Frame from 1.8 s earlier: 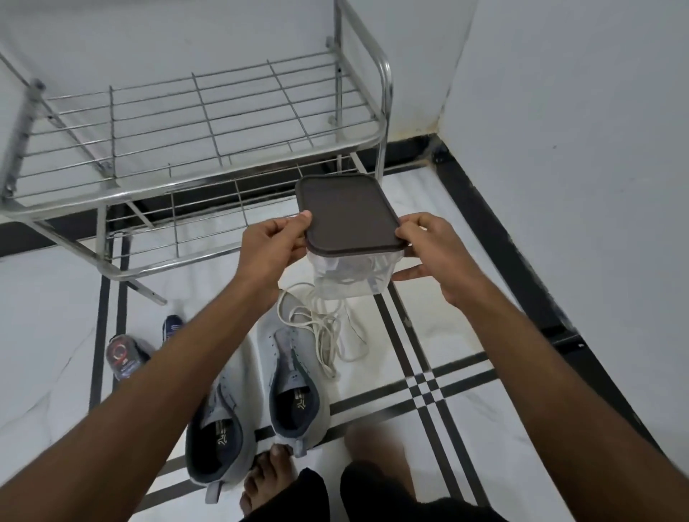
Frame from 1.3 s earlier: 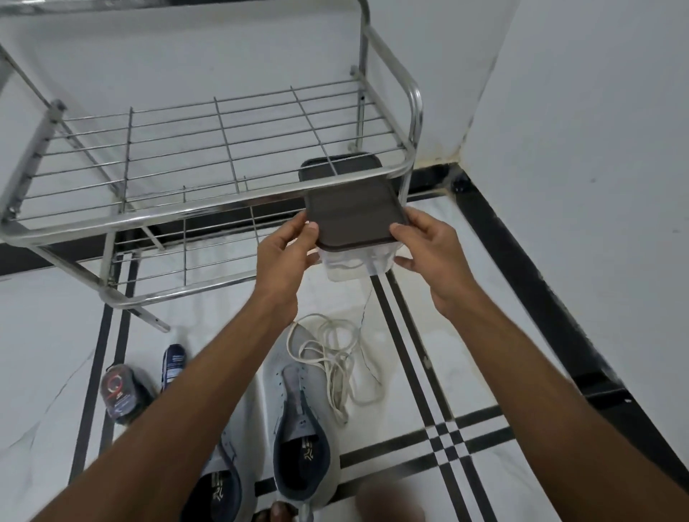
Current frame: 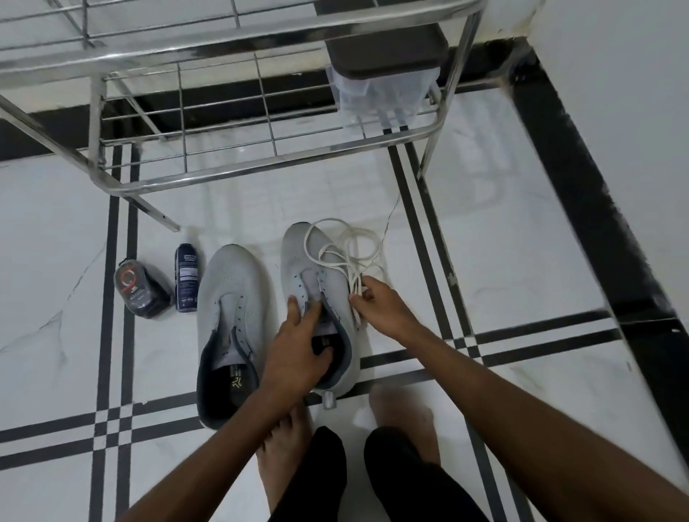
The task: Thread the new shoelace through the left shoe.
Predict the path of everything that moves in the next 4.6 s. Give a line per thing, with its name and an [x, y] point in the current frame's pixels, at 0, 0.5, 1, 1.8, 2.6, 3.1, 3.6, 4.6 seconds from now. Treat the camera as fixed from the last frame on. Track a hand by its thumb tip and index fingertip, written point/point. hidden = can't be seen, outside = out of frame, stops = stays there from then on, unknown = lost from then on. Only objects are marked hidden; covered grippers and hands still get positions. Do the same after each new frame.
gray sneaker, left foot: [231, 332] [231, 332] [231, 332] [252, 324] [297, 327] stops
gray sneaker, right foot: [319, 307] [371, 294] [392, 295] [402, 296] stops
white shoelace: [344, 258] [403, 252] [450, 264] [271, 306] [229, 317] [255, 244] [252, 318] [273, 275]
white shoelace: [358, 267] [416, 266] [454, 291] hidden hidden [445, 289] stops
left hand: [331, 350]/[320, 292] [375, 335]/[378, 287] [395, 310]/[393, 275] [284, 363]/[248, 317] [308, 315]/[276, 279] [205, 232]/[218, 259] [279, 264]/[281, 284] [286, 265]/[276, 265]
right hand: [351, 296]/[351, 291] [410, 289]/[414, 292] [459, 270]/[456, 278] [272, 243]/[258, 239] [268, 273]/[271, 284] [364, 177]/[364, 193] [293, 302]/[284, 282] [295, 283]/[291, 275]

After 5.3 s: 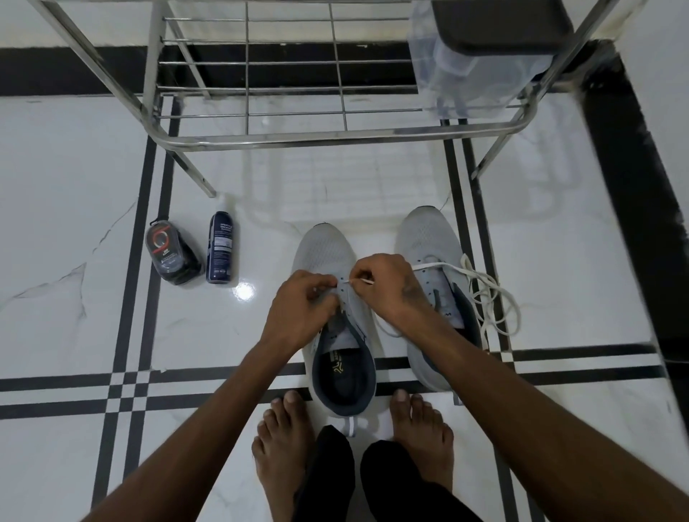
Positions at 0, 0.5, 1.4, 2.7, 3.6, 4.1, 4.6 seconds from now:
white shoelace: [361, 282] [357, 286] [358, 293] [352, 285] [346, 283] [349, 289] [325, 289]
left hand: [332, 294]/[336, 279] [349, 300]/[348, 287] [350, 303]/[351, 293] [323, 279]/[318, 280] [321, 272]/[310, 274] [346, 295]/[343, 282] [257, 293]/[253, 290]
right hand: [354, 278]/[351, 280] [370, 281]/[365, 284] [362, 294]/[360, 303] [364, 301]/[356, 281] [362, 303]/[360, 282] [354, 308]/[361, 280] [358, 305]/[379, 287]

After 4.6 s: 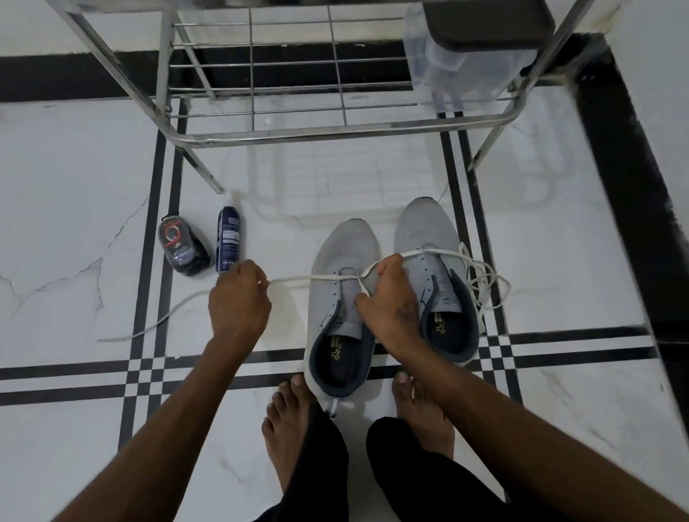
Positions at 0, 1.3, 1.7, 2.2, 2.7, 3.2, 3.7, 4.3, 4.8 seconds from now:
white shoelace: [328, 278] [335, 273] [335, 271] [346, 276] [352, 277] [347, 278] [316, 252] [338, 246] [347, 247]
left hand: [264, 282]/[260, 279] [289, 287]/[297, 275] [306, 269]/[305, 265] [339, 275]/[334, 278] [339, 277]/[333, 278] [335, 280]/[322, 274] [279, 271]/[271, 279] [300, 253]/[299, 266] [321, 250]/[321, 256]
right hand: [360, 292]/[379, 274] [361, 290]/[374, 282] [355, 286]/[363, 270] [382, 280]/[369, 273] [386, 282]/[373, 275] [379, 266]/[366, 254] [352, 243]/[355, 251] [390, 239]/[380, 250] [371, 251]/[362, 260]

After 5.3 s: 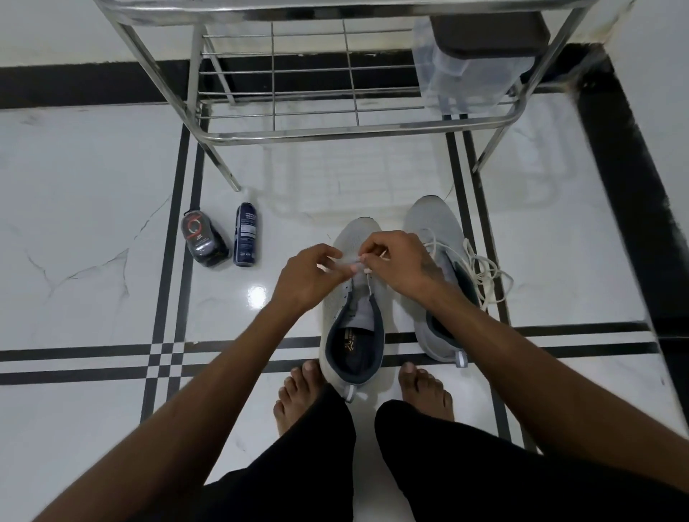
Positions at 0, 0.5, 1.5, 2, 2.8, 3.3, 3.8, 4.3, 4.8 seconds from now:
white shoelace: [357, 263] [360, 266] [361, 269] [354, 271] [352, 269] [341, 276] stops
left hand: [359, 267]/[342, 260] [344, 278]/[339, 259] [347, 278]/[345, 274] [344, 284]/[345, 267] [288, 257]/[295, 258] [236, 251]/[223, 244] [290, 264]/[291, 263] [310, 280]/[314, 259] [286, 274]/[284, 276]
right hand: [365, 257]/[359, 258] [357, 267]/[353, 265] [362, 272]/[364, 271] [362, 273]/[362, 272] [369, 283]/[389, 261] [362, 286]/[385, 258] [358, 280]/[380, 250] [358, 282]/[383, 250] [357, 289]/[381, 253]

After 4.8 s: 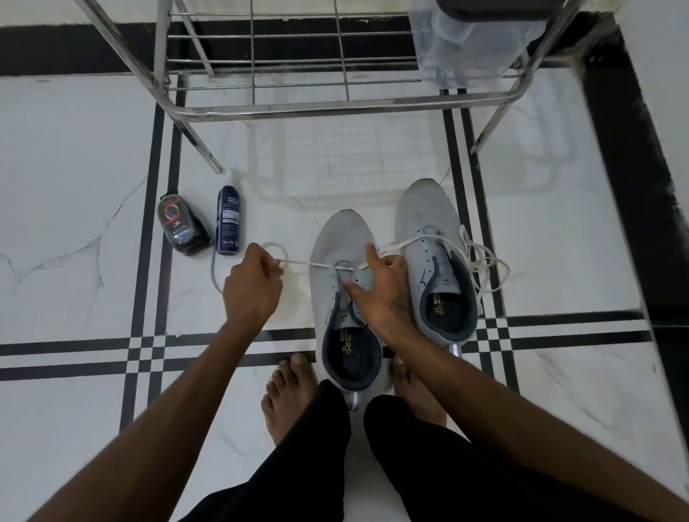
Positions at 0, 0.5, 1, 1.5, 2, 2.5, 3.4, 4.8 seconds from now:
white shoelace: [328, 266] [339, 266] [341, 266] [347, 266] [363, 260] [384, 204] hidden [410, 169]
left hand: [272, 264]/[270, 266] [323, 271]/[325, 260] [319, 267]/[318, 264] [317, 254]/[310, 254] [306, 207]/[299, 208] [274, 38]/[260, 29] unknown
right hand: [348, 279]/[374, 240] [348, 278]/[376, 239] [347, 278]/[375, 241] [383, 256]/[389, 257] [424, 176]/[414, 180] outside unknown

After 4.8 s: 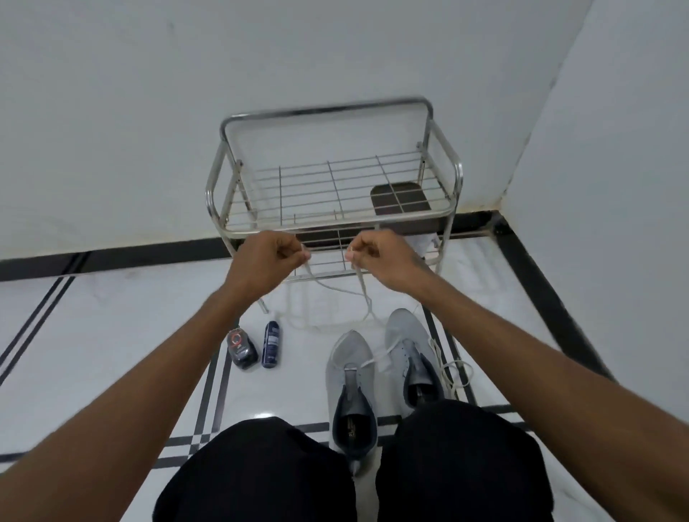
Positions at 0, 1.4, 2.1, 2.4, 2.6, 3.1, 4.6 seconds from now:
white shoelace: [361, 301] [348, 360] [351, 369] [341, 375] [339, 370] [342, 379] [343, 378]
left hand: [309, 254]/[305, 258] [338, 381]/[339, 372] [323, 370]/[328, 375] [263, 382]/[265, 377] [301, 380]/[297, 362] [272, 399]/[274, 399] [316, 371]/[314, 363]
right hand: [348, 255]/[347, 260] [352, 375]/[355, 369] [357, 391]/[364, 388] [362, 389]/[365, 389] [359, 390]/[363, 389] [366, 385]/[369, 386] [362, 389]/[367, 388]

